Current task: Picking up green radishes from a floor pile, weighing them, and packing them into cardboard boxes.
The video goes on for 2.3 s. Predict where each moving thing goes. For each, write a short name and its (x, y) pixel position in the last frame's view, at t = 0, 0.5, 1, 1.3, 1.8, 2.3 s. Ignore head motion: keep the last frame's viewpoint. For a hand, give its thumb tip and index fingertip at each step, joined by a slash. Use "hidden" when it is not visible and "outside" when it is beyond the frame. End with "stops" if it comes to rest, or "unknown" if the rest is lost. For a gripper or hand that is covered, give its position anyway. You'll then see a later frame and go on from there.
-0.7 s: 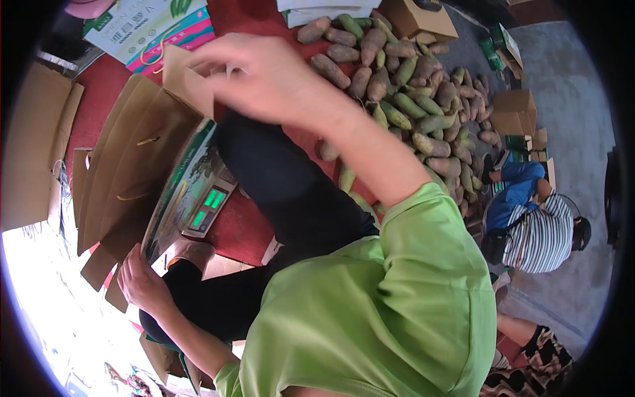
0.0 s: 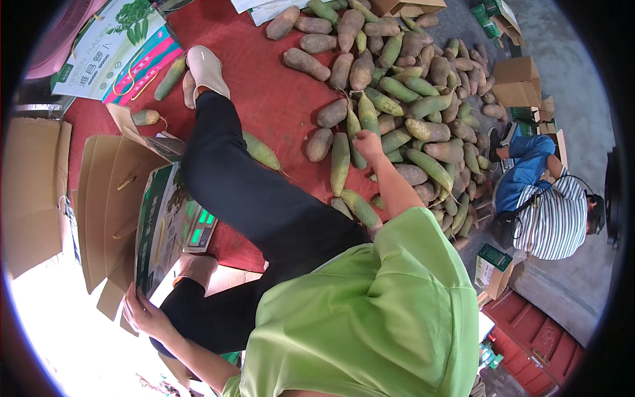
open cardboard box with yellow handles: (139, 213) (136, 212) (136, 221) (136, 222) (127, 232) (125, 246)
green radish: (368, 115) (368, 115) (368, 115) (358, 113) (320, 76) (77, 257)
left hand: (137, 291)/(131, 284) (136, 295)/(131, 291) (143, 297)/(137, 286) (149, 294)/(142, 285) (150, 291)/(142, 283) (149, 288)/(143, 278)
right hand: (355, 142)/(358, 134) (343, 124)/(353, 109) (346, 126)/(351, 124) (361, 132)/(361, 127) (363, 58)/(350, 48) (67, 230)/(69, 227)

